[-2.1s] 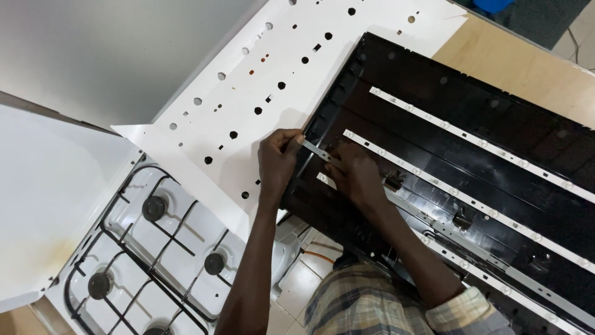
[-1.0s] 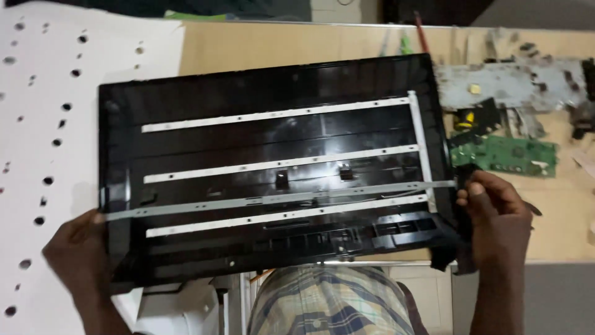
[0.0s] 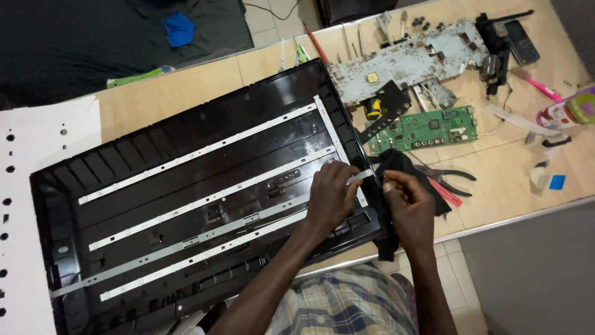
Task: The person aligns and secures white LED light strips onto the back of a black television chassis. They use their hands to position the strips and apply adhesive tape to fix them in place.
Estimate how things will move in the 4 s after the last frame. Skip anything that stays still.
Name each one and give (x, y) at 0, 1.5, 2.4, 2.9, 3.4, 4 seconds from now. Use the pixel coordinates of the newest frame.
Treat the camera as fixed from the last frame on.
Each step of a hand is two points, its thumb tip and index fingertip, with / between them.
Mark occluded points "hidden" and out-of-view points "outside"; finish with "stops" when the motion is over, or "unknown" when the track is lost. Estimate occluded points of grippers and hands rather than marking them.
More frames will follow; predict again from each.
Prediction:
right hand: (386, 185)/(387, 173) (388, 180)/(387, 165) (375, 180)/(377, 164) (371, 181)/(376, 167) (373, 181)/(373, 171) (363, 183)/(367, 177)

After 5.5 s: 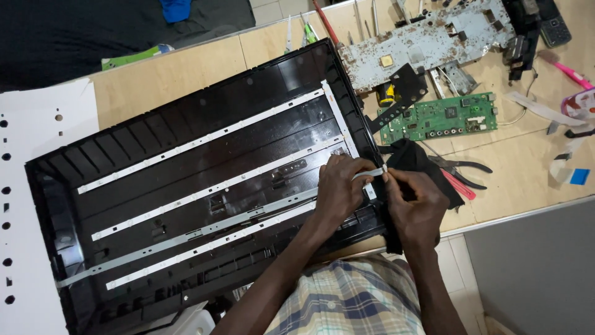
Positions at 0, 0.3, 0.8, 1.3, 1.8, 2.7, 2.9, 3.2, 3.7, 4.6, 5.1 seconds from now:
left hand: (376, 176)/(375, 168) (375, 177)/(374, 167) (376, 178)/(374, 168) (375, 177)/(375, 170) (375, 178)/(374, 172) (375, 175)/(375, 169) (372, 169)/(372, 163) (368, 168)/(367, 162) (363, 169)/(365, 168) stops
right hand: (386, 172)/(389, 168) (385, 172)/(388, 168) (386, 174)/(390, 169) (383, 178)/(387, 172) (384, 177)/(384, 173) (393, 170)/(388, 165) (398, 167)/(390, 163) (395, 168)/(389, 163) (384, 163)/(380, 155) (380, 165)/(377, 157) (383, 165)/(377, 159)

